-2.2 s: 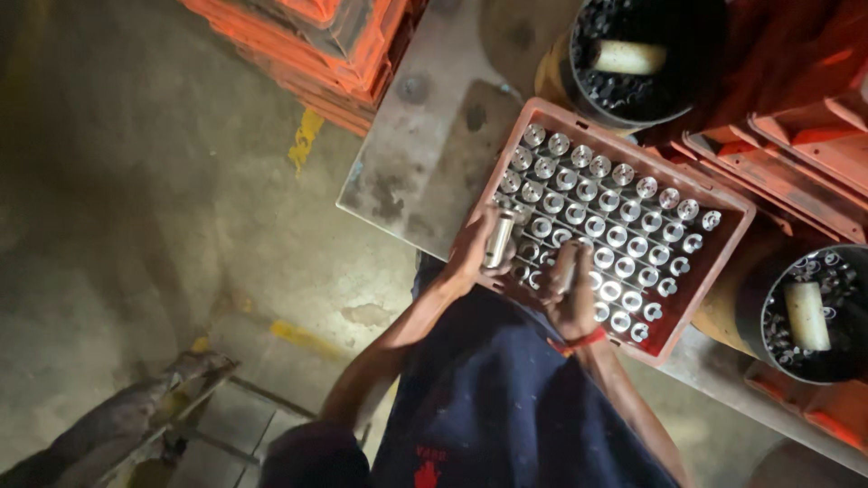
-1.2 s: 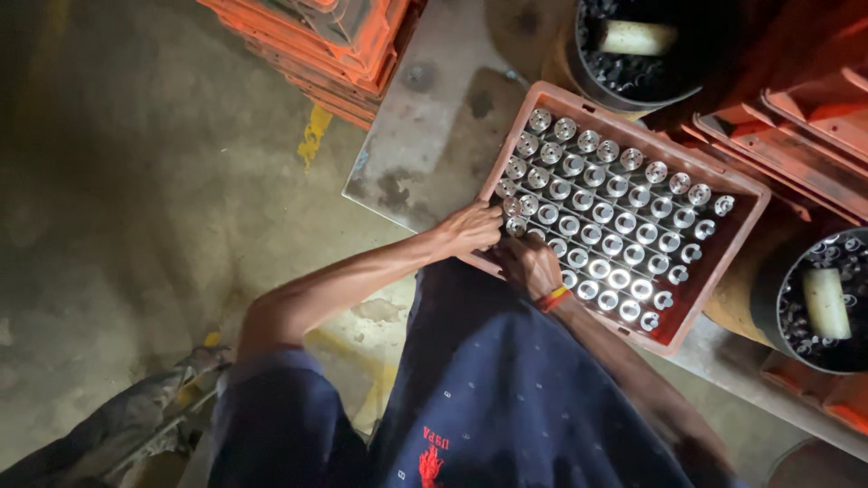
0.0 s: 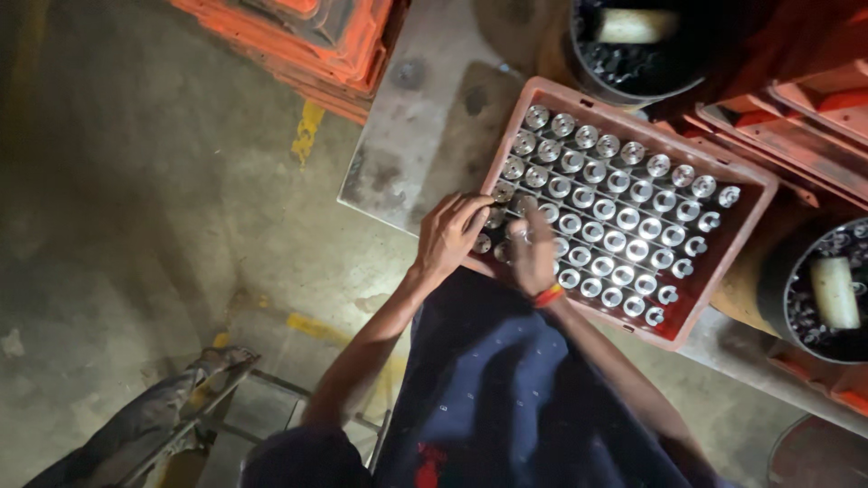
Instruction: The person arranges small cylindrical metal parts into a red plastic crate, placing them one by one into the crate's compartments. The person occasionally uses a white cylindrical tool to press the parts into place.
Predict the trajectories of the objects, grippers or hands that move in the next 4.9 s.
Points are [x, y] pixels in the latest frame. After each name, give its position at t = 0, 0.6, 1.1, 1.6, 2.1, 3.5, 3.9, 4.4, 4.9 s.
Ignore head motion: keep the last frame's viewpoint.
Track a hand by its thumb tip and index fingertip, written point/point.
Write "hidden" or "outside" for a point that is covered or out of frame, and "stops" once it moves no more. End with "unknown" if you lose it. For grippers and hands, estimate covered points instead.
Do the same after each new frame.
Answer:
shiny metal cylinder: [594, 171] [594, 170] [653, 199] [597, 176] [610, 174] [595, 173] stops
shiny metal cylinder: hidden hidden hidden hidden hidden [522, 197] [545, 212] stops
shiny metal cylinder: hidden hidden hidden hidden hidden [570, 219] [605, 235] [569, 225] [571, 221]
left hand: [489, 209]/[491, 198] [570, 165]/[558, 140] [556, 153]/[558, 157] [536, 197]/[571, 171] [559, 195]/[548, 178] [545, 219]/[538, 199] [543, 205]/[533, 185] [539, 236]/[547, 211] [540, 239]/[532, 227]
right hand: [512, 227]/[514, 209] [582, 175]/[594, 169] [699, 195]/[669, 179] [593, 201]/[597, 177] [600, 190]/[621, 169] [566, 229]/[573, 218] [633, 230]/[638, 219] [566, 251]/[578, 223] [550, 250]/[547, 240]

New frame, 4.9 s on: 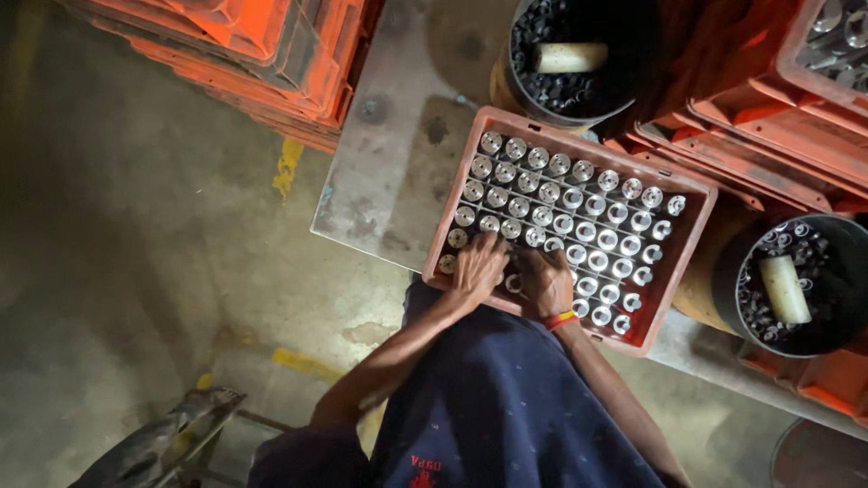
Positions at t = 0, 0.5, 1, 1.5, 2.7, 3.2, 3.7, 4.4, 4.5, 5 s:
shiny metal cylinder: [526, 260] [569, 292] [525, 262] [525, 262] [525, 262] hidden hidden hidden hidden hidden
shiny metal cylinder: [594, 205] [594, 205] [594, 205] [594, 205] [594, 205] [605, 212] [638, 218] [591, 205] stops
shiny metal cylinder: [585, 232] [585, 232] [585, 232] [585, 232] [585, 232] [585, 232] [585, 232] [585, 232] [587, 230] [645, 270]
left hand: [511, 257]/[502, 247] [512, 255]/[511, 248] [488, 287]/[506, 274] [509, 262]/[509, 254] [499, 295]/[506, 275] [567, 203]/[558, 183] [567, 181]/[562, 177] [551, 226]/[547, 206] [557, 226]/[543, 210] [555, 209]/[566, 218]
right hand: [521, 268]/[516, 258] [556, 286]/[561, 269] [532, 297]/[537, 284] [552, 275]/[559, 269] [528, 309]/[533, 292] [597, 220]/[605, 208] [658, 210]/[658, 201] [581, 239]/[591, 228] [571, 230]/[581, 226] [662, 249]/[650, 235]

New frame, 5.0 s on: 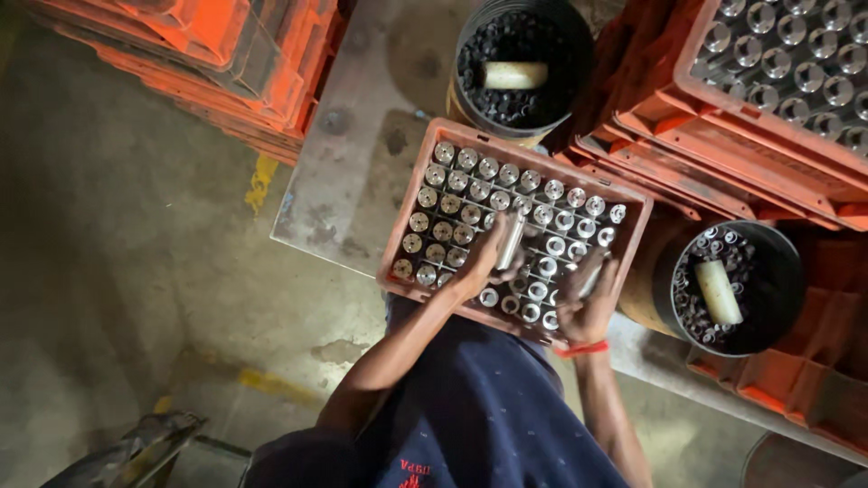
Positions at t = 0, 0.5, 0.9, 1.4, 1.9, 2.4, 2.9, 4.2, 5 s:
shiny metal cylinder: [589, 275] [534, 238] [534, 238] [534, 238] [534, 238] [534, 238] [534, 238] [534, 238] hidden
shiny metal cylinder: hidden hidden hidden hidden [523, 285] [541, 297] [519, 277] [519, 277] hidden
shiny metal cylinder: [586, 228] [586, 228] [586, 228] [586, 228] [586, 228] [586, 228] [586, 228] [586, 228] [639, 241]
left hand: [508, 218]/[521, 229] [498, 260]/[498, 245] [510, 257]/[498, 241] [489, 277]/[509, 255] [505, 281]/[494, 268] [501, 294]/[504, 269] [473, 297]/[497, 287] [508, 258]/[514, 251] [554, 207]/[571, 216]
right hand: [606, 257]/[596, 244] [542, 270]/[542, 259] [549, 273]/[559, 263] [530, 286]/[539, 271] [516, 299]/[519, 286] [530, 300]/[543, 283] [510, 316]/[511, 300] [532, 282]/[534, 274] [662, 235]/[638, 224]

